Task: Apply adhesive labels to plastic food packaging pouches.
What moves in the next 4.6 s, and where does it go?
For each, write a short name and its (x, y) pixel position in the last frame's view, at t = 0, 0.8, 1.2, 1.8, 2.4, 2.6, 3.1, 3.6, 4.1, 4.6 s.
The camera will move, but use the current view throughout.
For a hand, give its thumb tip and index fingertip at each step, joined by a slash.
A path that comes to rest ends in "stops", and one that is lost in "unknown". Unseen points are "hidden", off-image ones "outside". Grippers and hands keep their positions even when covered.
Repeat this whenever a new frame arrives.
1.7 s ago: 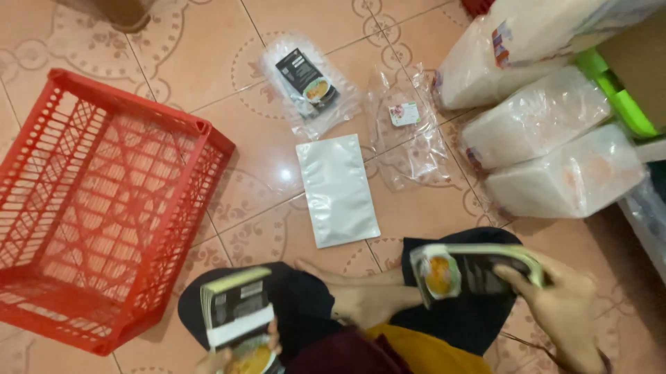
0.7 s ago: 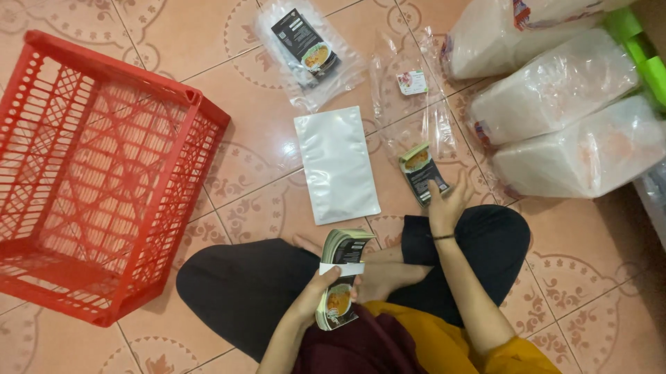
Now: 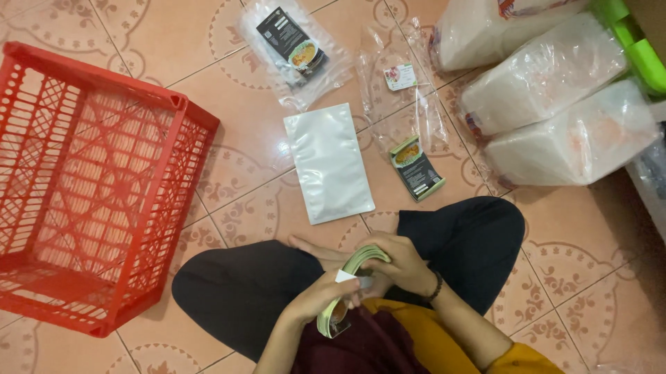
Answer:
stack of labels with white band: (346, 283) (337, 287) (356, 259) (338, 280) (376, 269) (348, 284) (371, 275) (354, 286) (362, 281) (353, 281)
left hand: (352, 276)/(358, 284) (264, 251)/(301, 252) (286, 246)/(308, 267) (313, 211)/(320, 237) (348, 264)/(353, 284) (310, 231)/(318, 254) (332, 250)/(336, 272) (317, 236)/(319, 259) (332, 237)/(330, 260) (323, 234)/(323, 257)
right hand: (361, 264)/(359, 242) (359, 331)/(370, 292) (373, 238)/(377, 239) (360, 268)/(364, 289) (364, 210)/(368, 233) (368, 246)/(370, 267) (401, 217)/(393, 245) (383, 235)/(382, 262) (381, 222)/(382, 249) (371, 230)/(377, 253)

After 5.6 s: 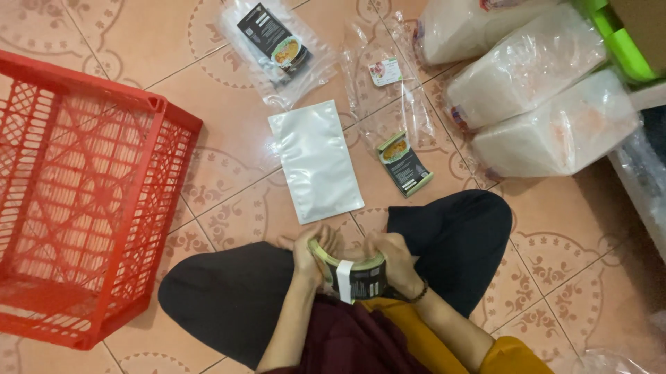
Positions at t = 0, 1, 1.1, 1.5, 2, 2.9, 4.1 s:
stack of labels with white band: (348, 276) (598, 121) (599, 107) (593, 109) stops
loose stack of black labels: (403, 164) (403, 164) (403, 164) (399, 159) (382, 188) (360, 223) (328, 240)
left hand: (315, 219)/(316, 245) (294, 221)/(305, 225) (292, 221)/(304, 224) (301, 227)/(315, 228) (354, 204)/(334, 181) (328, 233)/(322, 217) (253, 233)/(282, 224)
right hand: (378, 228)/(380, 253) (620, 144)/(616, 137) (621, 135)/(637, 137) (398, 175)/(415, 164) (396, 202)/(413, 179) (403, 204)/(386, 197) (397, 226)/(385, 229)

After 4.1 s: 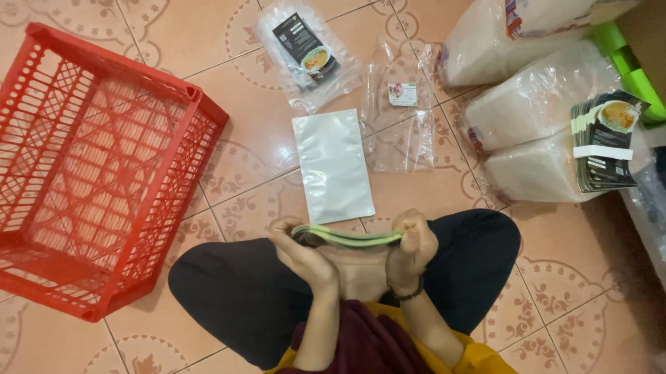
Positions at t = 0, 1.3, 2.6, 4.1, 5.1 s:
loose stack of black labels: (348, 238) (374, 250) (349, 271) (372, 250) (366, 284)
left hand: (276, 225)/(302, 221) (346, 233)/(352, 271) (324, 184)/(334, 221) (350, 215)/(350, 247) (337, 223)/(334, 249)
right hand: (414, 232)/(400, 236) (373, 184)/(370, 210) (377, 273)/(380, 297) (361, 193)/(364, 215) (382, 242)/(380, 262)

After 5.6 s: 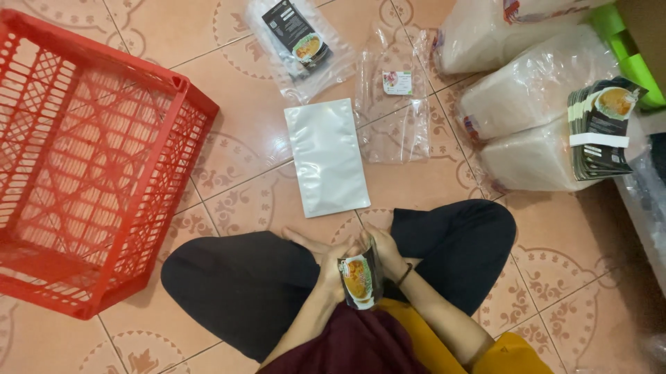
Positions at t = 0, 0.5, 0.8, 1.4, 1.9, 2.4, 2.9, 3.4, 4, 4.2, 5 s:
loose stack of black labels: (361, 277) (361, 274) (361, 275) (368, 272) (370, 251) (376, 241) (367, 242) (369, 238) (364, 284) (367, 279) (377, 284)
left hand: (350, 232)/(348, 254) (342, 223)/(335, 244) (340, 221)/(334, 244) (345, 223)/(337, 247) (320, 215)/(317, 228) (322, 220)/(337, 221) (344, 232)/(338, 221) (325, 225)/(322, 217) (299, 240)/(326, 259) (316, 239)/(341, 271) (386, 319)/(360, 221)
right hand: (366, 222)/(369, 241) (370, 236)/(360, 244) (368, 235)/(371, 254) (387, 220)/(393, 242) (413, 208)/(394, 228) (396, 227)/(390, 224) (388, 228)/(389, 229) (387, 237)/(391, 238) (380, 297)/(387, 263) (376, 284)/(387, 247) (395, 284)/(399, 264)

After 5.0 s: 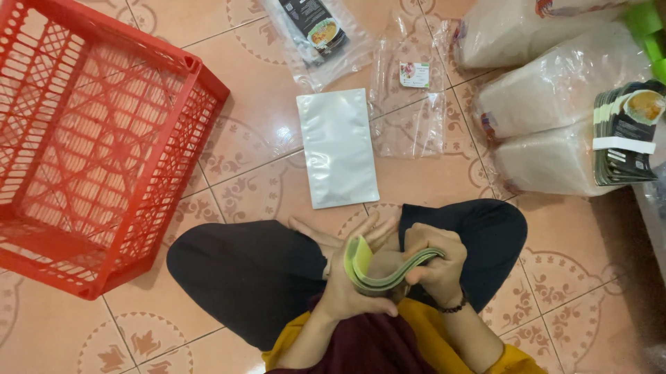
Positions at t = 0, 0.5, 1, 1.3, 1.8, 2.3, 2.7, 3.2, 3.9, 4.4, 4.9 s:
loose stack of black labels: (387, 278) (388, 273) (361, 227) (398, 276) (393, 288) (383, 281) (361, 295) (370, 298) (370, 226) (402, 175) (424, 148)
left hand: (396, 314)/(371, 214) (404, 292)/(393, 258) (368, 238)/(348, 241) (412, 292)/(383, 271) (410, 308)/(373, 257) (380, 312)/(339, 216) (341, 318)/(341, 220) (358, 313)/(360, 218) (348, 200)/(319, 185) (327, 183)/(309, 162) (293, 216)/(282, 203)
right hand: (407, 279)/(410, 259) (412, 264)/(413, 242) (403, 248)/(426, 216) (409, 262)/(405, 207) (417, 322)/(398, 239) (468, 297)/(423, 268) (416, 299)/(392, 306) (419, 302)/(395, 314) (440, 217)/(405, 221) (419, 195)/(422, 183) (429, 165)/(451, 164)

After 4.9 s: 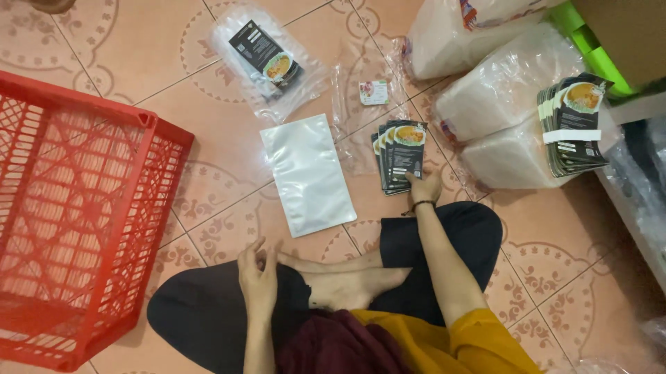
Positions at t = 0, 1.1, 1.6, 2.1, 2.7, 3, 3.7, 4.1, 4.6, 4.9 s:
loose stack of black labels: (401, 156) (385, 160) stops
single label with yellow backing: hidden (338, 280) (335, 294) (332, 291) (334, 294) (334, 295) (335, 298) (335, 290) (354, 249) (354, 245)
left hand: (274, 248)/(262, 236) (337, 280)/(330, 266) (329, 277)/(326, 269) (326, 276)/(323, 268) (327, 278)/(325, 271) (328, 279)/(325, 270) (329, 281)/(328, 274) (333, 278)/(315, 257) (336, 278)/(331, 267) (304, 262)/(307, 256)
right hand: (408, 172)/(429, 168) (360, 265)/(358, 258) (354, 265)/(353, 259) (356, 266)/(351, 263) (366, 266)/(359, 267) (358, 269)/(356, 269) (361, 272)/(356, 274) (359, 269)/(359, 275) (351, 272)/(351, 278) (404, 229)/(397, 234)

